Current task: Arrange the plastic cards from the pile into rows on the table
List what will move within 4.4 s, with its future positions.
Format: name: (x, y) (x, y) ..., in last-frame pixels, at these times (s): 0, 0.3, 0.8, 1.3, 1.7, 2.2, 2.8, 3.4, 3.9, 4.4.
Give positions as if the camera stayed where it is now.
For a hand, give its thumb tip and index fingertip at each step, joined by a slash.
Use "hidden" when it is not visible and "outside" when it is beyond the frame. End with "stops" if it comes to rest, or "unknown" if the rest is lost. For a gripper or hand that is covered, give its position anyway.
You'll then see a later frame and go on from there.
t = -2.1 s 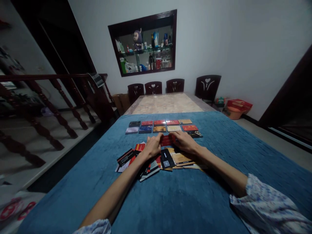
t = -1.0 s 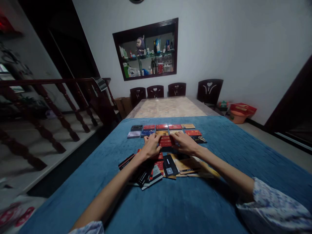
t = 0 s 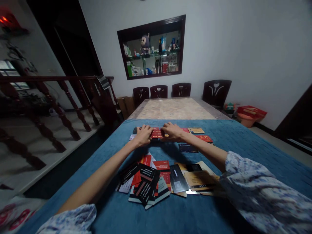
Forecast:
red plastic card: (156, 133) (154, 129) (152, 128) (153, 129) (152, 129) (153, 129) stops
left hand: (149, 139)/(154, 133) (147, 133)/(152, 128) (148, 131)/(151, 129) (148, 133)/(150, 132) (147, 133)/(149, 133) (147, 133)/(151, 131) (151, 131)/(154, 133) (160, 143)/(164, 145) (176, 158)/(181, 160) (194, 181)/(194, 178)
right hand: (162, 140)/(163, 135) (160, 134)/(161, 130) (157, 132)/(158, 128) (157, 133)/(158, 130) (157, 133)/(157, 131) (157, 133)/(157, 130) (163, 130)/(162, 130) (177, 140)/(177, 142) (195, 155)/(193, 156) (207, 176)/(202, 170)

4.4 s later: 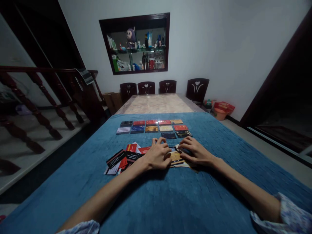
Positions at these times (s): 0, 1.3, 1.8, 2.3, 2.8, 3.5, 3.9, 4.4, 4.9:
gold VIP card: (176, 158) (175, 156) (174, 153) (173, 148) (172, 145) (172, 144) (172, 145) (174, 143) (175, 136)
left hand: (170, 159)/(170, 158) (169, 164)/(168, 159) (166, 154)/(169, 156) (162, 148)/(167, 148) (161, 148)/(168, 142) (162, 149)/(167, 139) (162, 150)/(167, 140) (165, 148)/(170, 138) (167, 141)/(171, 137)
right hand: (180, 154)/(177, 151) (184, 161)/(179, 152) (182, 153)/(179, 155) (181, 147)/(176, 144) (180, 147)/(173, 141) (180, 148)/(173, 136) (179, 150)/(173, 137) (180, 147)/(175, 137) (181, 141)/(178, 134)

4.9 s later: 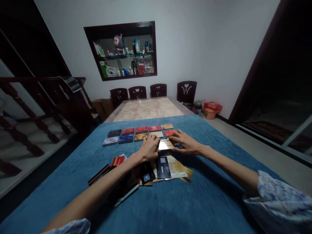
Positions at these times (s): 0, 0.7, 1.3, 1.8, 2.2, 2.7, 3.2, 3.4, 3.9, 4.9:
gold VIP card: (165, 144) (169, 132) (168, 125) stops
dark navy card: (163, 168) (163, 168) (163, 168) (163, 168) (163, 168) (163, 168) (163, 168) (163, 168) (163, 168) (165, 161)
left hand: (157, 151)/(160, 145) (162, 136)/(164, 133) (162, 129)/(163, 128) (162, 129)/(163, 129) (162, 130)/(163, 129) (162, 130)/(163, 128) (162, 131)/(164, 129) (161, 135)/(165, 132) (155, 157)/(165, 157) (161, 168)/(162, 161)
right hand: (172, 149)/(168, 142) (175, 135)/(173, 132) (174, 128)/(172, 126) (172, 128)/(171, 127) (172, 128)/(170, 127) (172, 128)/(169, 127) (173, 126)/(170, 125) (174, 129)/(172, 130) (173, 139)/(171, 141) (166, 167)/(166, 159)

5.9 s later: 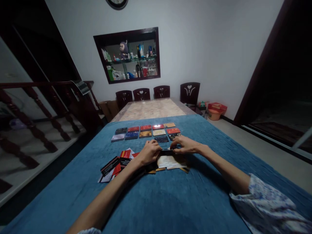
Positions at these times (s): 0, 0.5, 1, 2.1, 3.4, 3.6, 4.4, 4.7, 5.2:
dark navy card: (167, 152) (164, 147) (163, 147) (162, 147) (162, 143) (161, 141) (161, 138) stops
left hand: (159, 153)/(163, 153) (155, 146)/(159, 145) (154, 151)/(159, 144) (155, 153)/(157, 143) (154, 148)/(156, 140) (154, 146)/(156, 139) (156, 143)/(156, 139) stops
right hand: (175, 152)/(171, 152) (171, 143)/(168, 144) (171, 147)/(167, 143) (171, 152)/(166, 142) (170, 146)/(166, 141) (169, 144)/(167, 140) stops

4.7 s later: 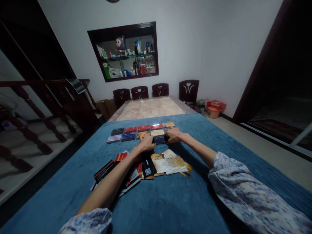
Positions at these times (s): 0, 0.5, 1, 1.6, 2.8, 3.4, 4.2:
left hand: (154, 145)/(155, 140) (154, 145)/(154, 140) (154, 145)/(154, 141) (153, 144)/(153, 140) (158, 165)/(162, 162) (160, 171)/(160, 170) (161, 163)/(161, 165)
right hand: (168, 145)/(166, 139) (168, 144)/(166, 140) (168, 144)/(165, 139) (171, 140)/(168, 139) (172, 163)/(171, 160) (171, 172)/(168, 164) (172, 161)/(169, 160)

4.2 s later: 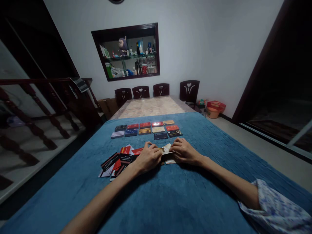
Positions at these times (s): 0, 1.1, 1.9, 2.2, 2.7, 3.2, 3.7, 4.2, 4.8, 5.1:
black and gold card with pale back: (167, 154) (164, 147) (162, 145) (163, 145) (163, 146) (164, 146) (166, 145) (169, 144) (174, 136) (175, 135)
left hand: (161, 155)/(161, 157) (155, 149)/(161, 146) (154, 152)/(159, 141) (155, 153)/(158, 140) (156, 152)/(157, 144) (156, 152)/(157, 145) (159, 151)/(159, 144) (164, 149)/(164, 142) (169, 142)/(169, 137) (170, 139)/(169, 135)
right hand: (172, 153)/(169, 153) (173, 148)/(167, 142) (172, 147)/(166, 138) (170, 149)/(165, 138) (171, 151)/(167, 142) (171, 151)/(167, 142) (173, 150)/(168, 142) (178, 148)/(173, 141) (182, 141)/(176, 134) (182, 138)/(176, 133)

